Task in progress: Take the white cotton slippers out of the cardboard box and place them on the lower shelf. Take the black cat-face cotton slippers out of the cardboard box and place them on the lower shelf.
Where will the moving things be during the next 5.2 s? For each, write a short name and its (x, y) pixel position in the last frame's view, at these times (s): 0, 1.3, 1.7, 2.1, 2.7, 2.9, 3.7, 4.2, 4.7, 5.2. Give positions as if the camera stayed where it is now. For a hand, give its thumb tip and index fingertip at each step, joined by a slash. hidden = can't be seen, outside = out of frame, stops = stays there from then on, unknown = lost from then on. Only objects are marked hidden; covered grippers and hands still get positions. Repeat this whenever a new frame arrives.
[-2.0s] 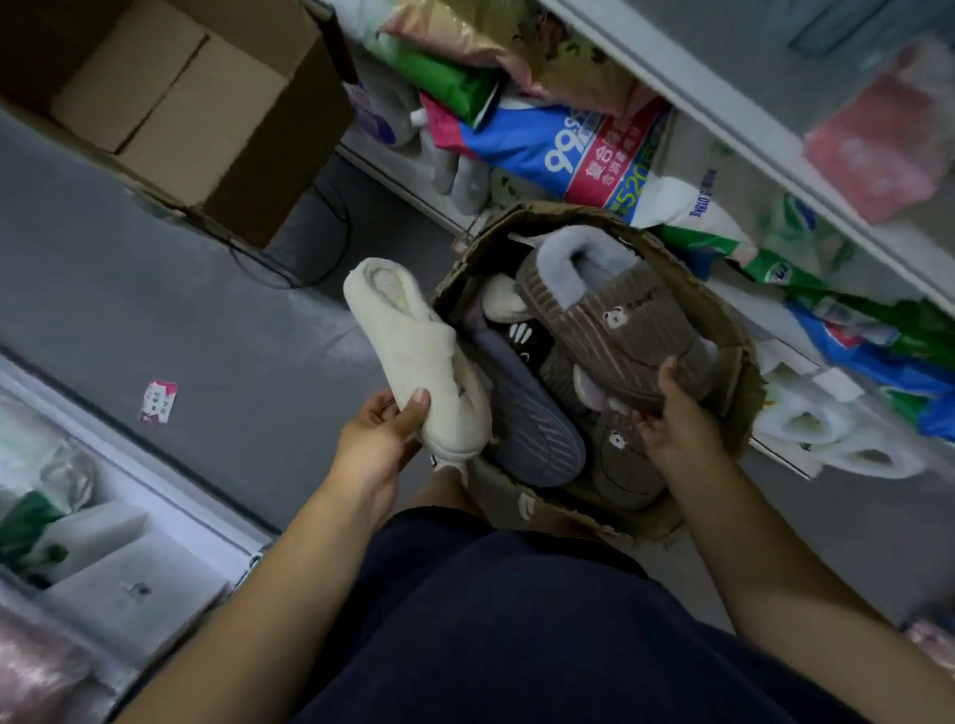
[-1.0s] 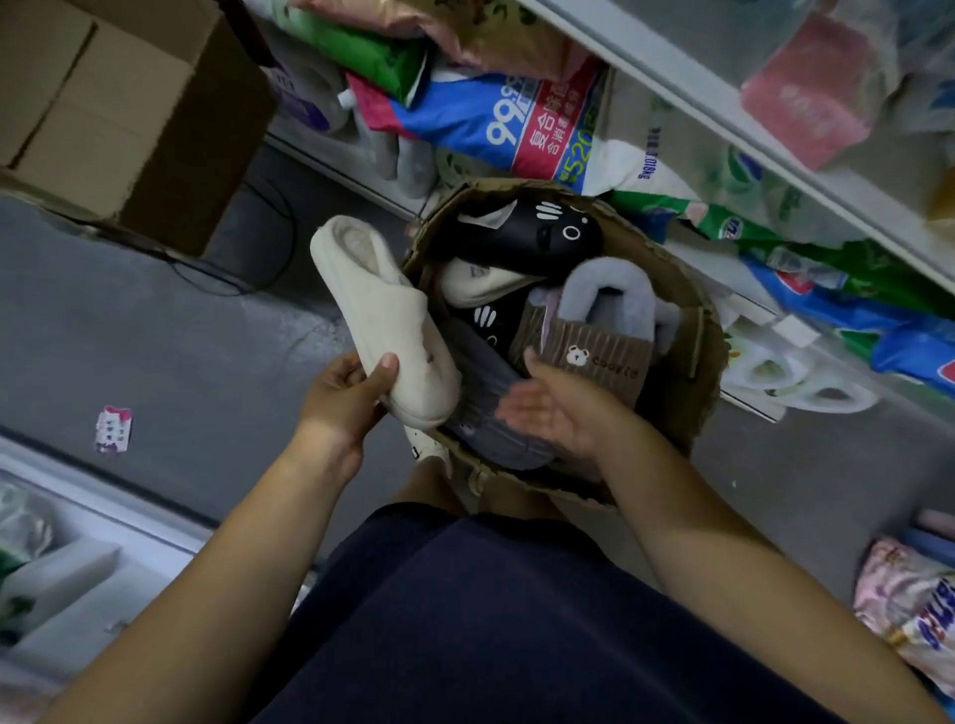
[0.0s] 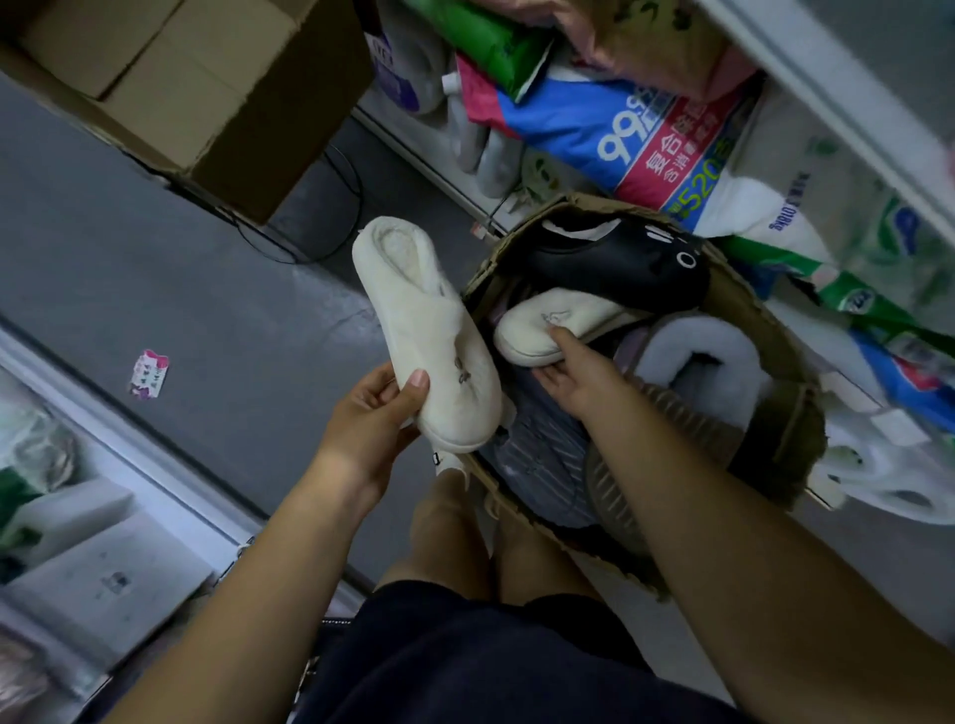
white bunny slipper: (427, 334) outside outside outside outside outside outside outside outside hidden
white bunny slipper: (560, 322) outside hidden hidden outside outside outside outside outside hidden
right hand: (542, 326)/(542, 333) outside outside unknown

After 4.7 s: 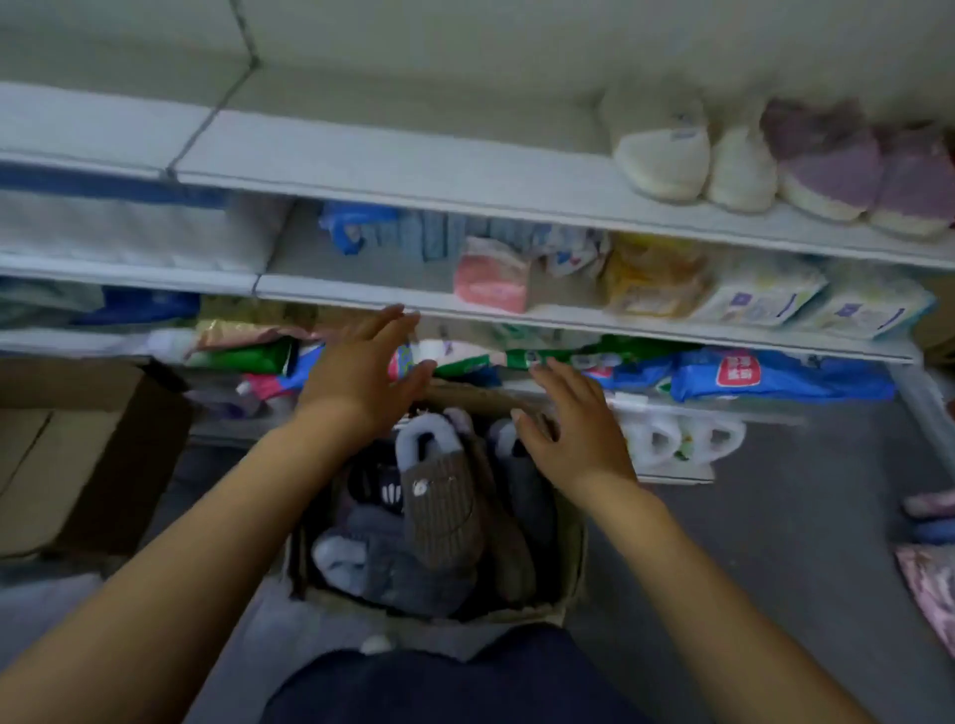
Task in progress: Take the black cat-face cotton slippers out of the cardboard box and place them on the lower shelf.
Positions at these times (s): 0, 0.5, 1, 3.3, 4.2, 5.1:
black cat-face slipper: hidden (349, 434) (352, 442) (236, 519) (242, 460) (121, 264)
black cat-face slipper: (379, 485) (379, 485) (379, 485) (377, 433) (361, 370) (266, 282)
left hand: (428, 369)/(411, 325) (281, 560)/(264, 540) (309, 534)/(291, 530) (234, 515)/(255, 509) (204, 443)/(254, 429) (117, 197)/(181, 224)
right hand: (519, 411)/(531, 366) (386, 511)/(400, 483) (371, 449)/(376, 436) (370, 456)/(386, 470) (384, 368)/(404, 382) (300, 240)/(333, 266)

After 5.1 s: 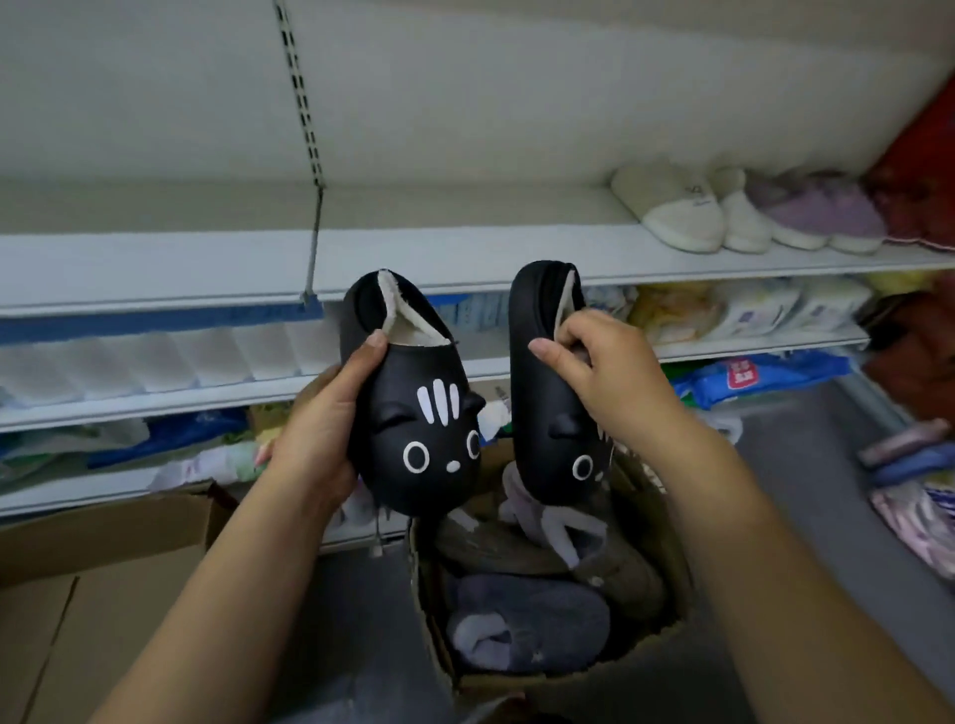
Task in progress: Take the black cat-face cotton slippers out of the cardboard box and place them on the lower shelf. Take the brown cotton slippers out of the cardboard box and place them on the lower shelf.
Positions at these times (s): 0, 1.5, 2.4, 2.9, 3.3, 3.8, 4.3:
black cat-face slipper: (410, 394) (550, 189) (557, 203) hidden hidden hidden hidden
black cat-face slipper: (557, 384) (603, 193) (616, 203) hidden hidden hidden hidden
brown ribbed bear slipper: (604, 561) (604, 561) (604, 561) (588, 531) (594, 544) (586, 544) (619, 531)
left hand: (390, 339)/(398, 350) (579, 227)/(523, 184) (544, 358)/(523, 320) (463, 573)/(435, 558) (506, 540)/(483, 522) (510, 543)/(476, 530) (487, 548)/(487, 552)
right hand: (535, 345)/(564, 361) (599, 213)/(634, 193) (599, 341)/(613, 316) (551, 537)/(561, 526) (537, 535)/(556, 526) (586, 562)/(616, 536) (609, 515)/(634, 516)

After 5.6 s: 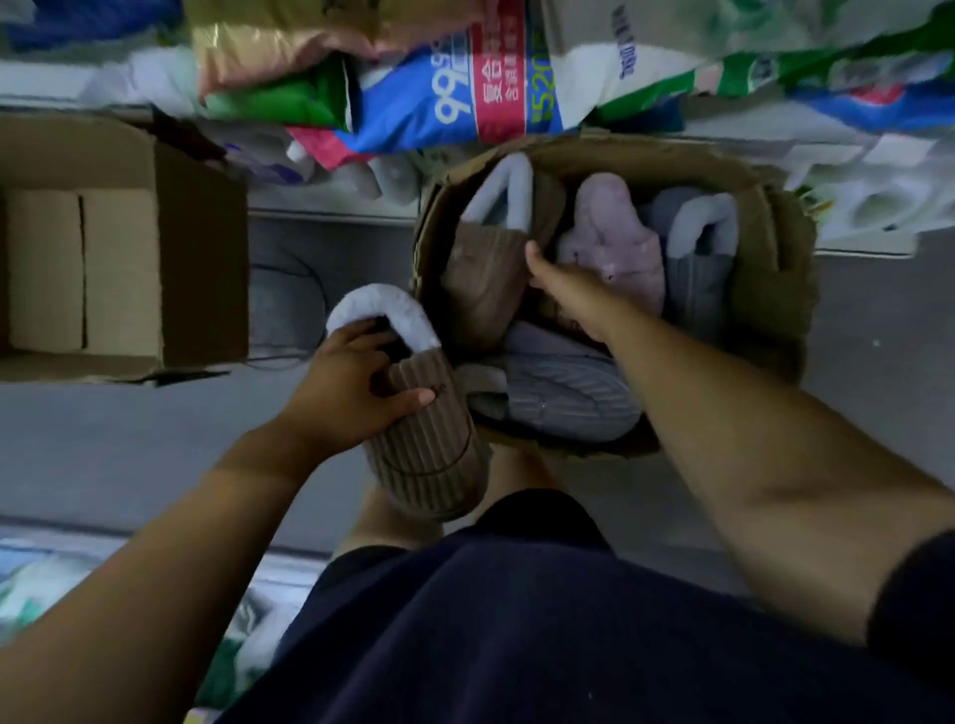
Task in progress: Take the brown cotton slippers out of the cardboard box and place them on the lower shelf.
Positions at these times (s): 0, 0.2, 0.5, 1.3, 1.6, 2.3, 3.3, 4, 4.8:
brown ribbed bear slipper: (413, 406) (435, 402) (431, 399) (436, 390) (443, 397) (344, 363) hidden hidden hidden
brown ribbed bear slipper: (552, 303) (552, 303) (552, 303) (570, 269) (592, 257) (576, 292) hidden hidden hidden
pink cotton slipper: (612, 246) (614, 250) (615, 248) (625, 285) (659, 285) hidden (617, 254) stops
left hand: (428, 392)/(413, 376) (454, 400)/(436, 380) (450, 398)/(435, 373) (458, 385)/(439, 382) (468, 391)/(444, 385) (369, 334)/(345, 337) unknown
right hand: (524, 241)/(525, 262) (564, 288)/(567, 288) (566, 293)/(563, 262) (558, 284)/(580, 269) (578, 276)/(612, 277) (616, 157)/(635, 195) unknown

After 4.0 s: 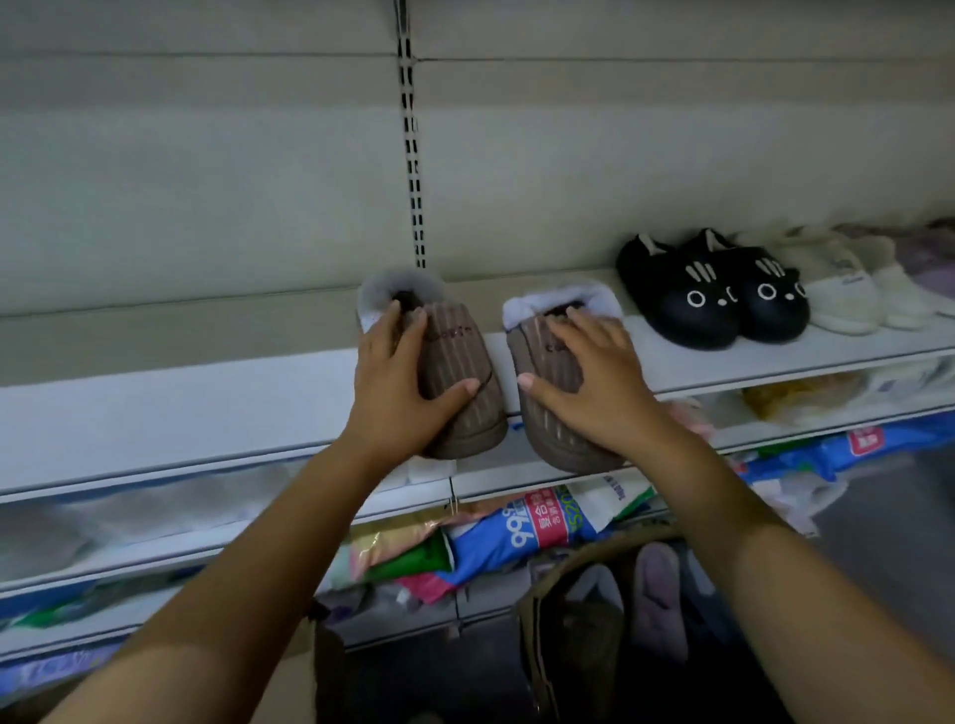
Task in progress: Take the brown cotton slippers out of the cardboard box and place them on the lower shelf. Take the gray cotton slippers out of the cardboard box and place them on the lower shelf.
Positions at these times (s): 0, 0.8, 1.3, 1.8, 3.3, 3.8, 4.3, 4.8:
brown ribbed bear slipper: (440, 363) (501, 311) stops
brown ribbed bear slipper: (569, 376) (588, 310) (594, 301) (601, 310) stops
gray ribbed bear slipper: hidden hidden hidden hidden outside (702, 706) (696, 717) outside
gray ribbed bear slipper: (722, 584) (722, 584) (722, 584) (722, 584) (722, 584) (722, 584) (722, 584) (742, 603)
left hand: (473, 380)/(422, 317) (529, 399)/(499, 309) (533, 386)/(490, 302) (540, 447)/(540, 394) outside (729, 718)/outside outside outside
right hand: (524, 375)/(549, 324) (567, 370)/(600, 318) (577, 361)/(617, 311) (605, 448)/(636, 412) outside (795, 684)/(798, 716) (790, 659)/(792, 682) (757, 629)/(764, 667)

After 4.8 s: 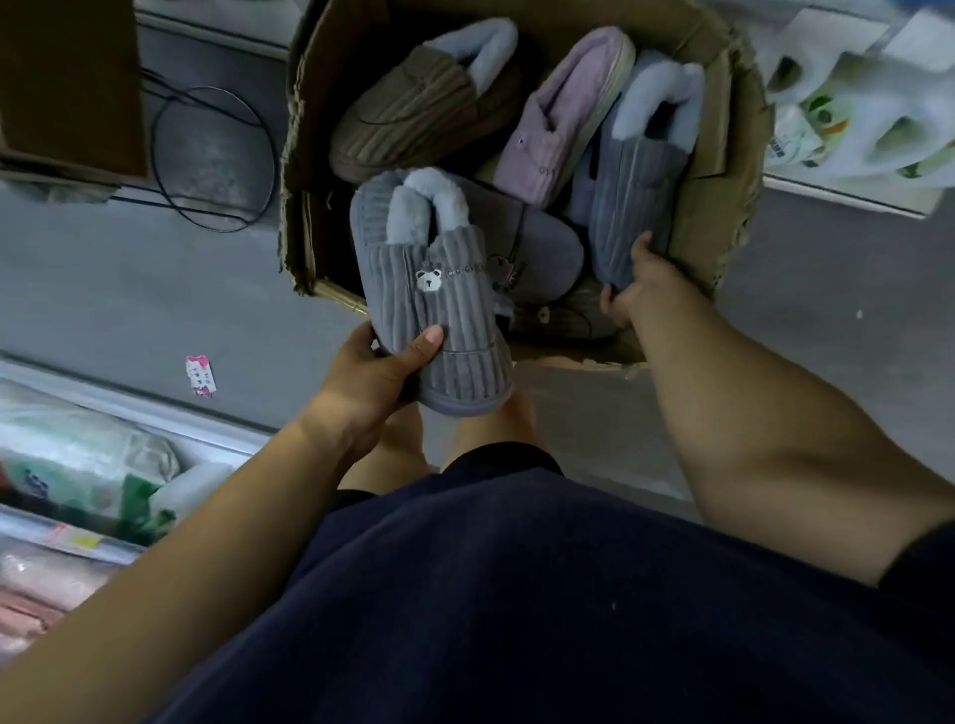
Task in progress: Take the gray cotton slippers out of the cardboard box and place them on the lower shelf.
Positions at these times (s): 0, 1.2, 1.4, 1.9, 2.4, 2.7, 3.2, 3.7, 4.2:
gray ribbed bear slipper: (433, 291) (9, 263) outside hidden hidden hidden hidden hidden hidden
gray ribbed bear slipper: (642, 176) (301, 208) outside hidden hidden hidden hidden hidden hidden
left hand: (439, 333)/(418, 318) (140, 304)/(157, 261) outside unknown
right hand: (635, 218)/(613, 262) (340, 305)/(421, 296) outside/(102, 244) unknown

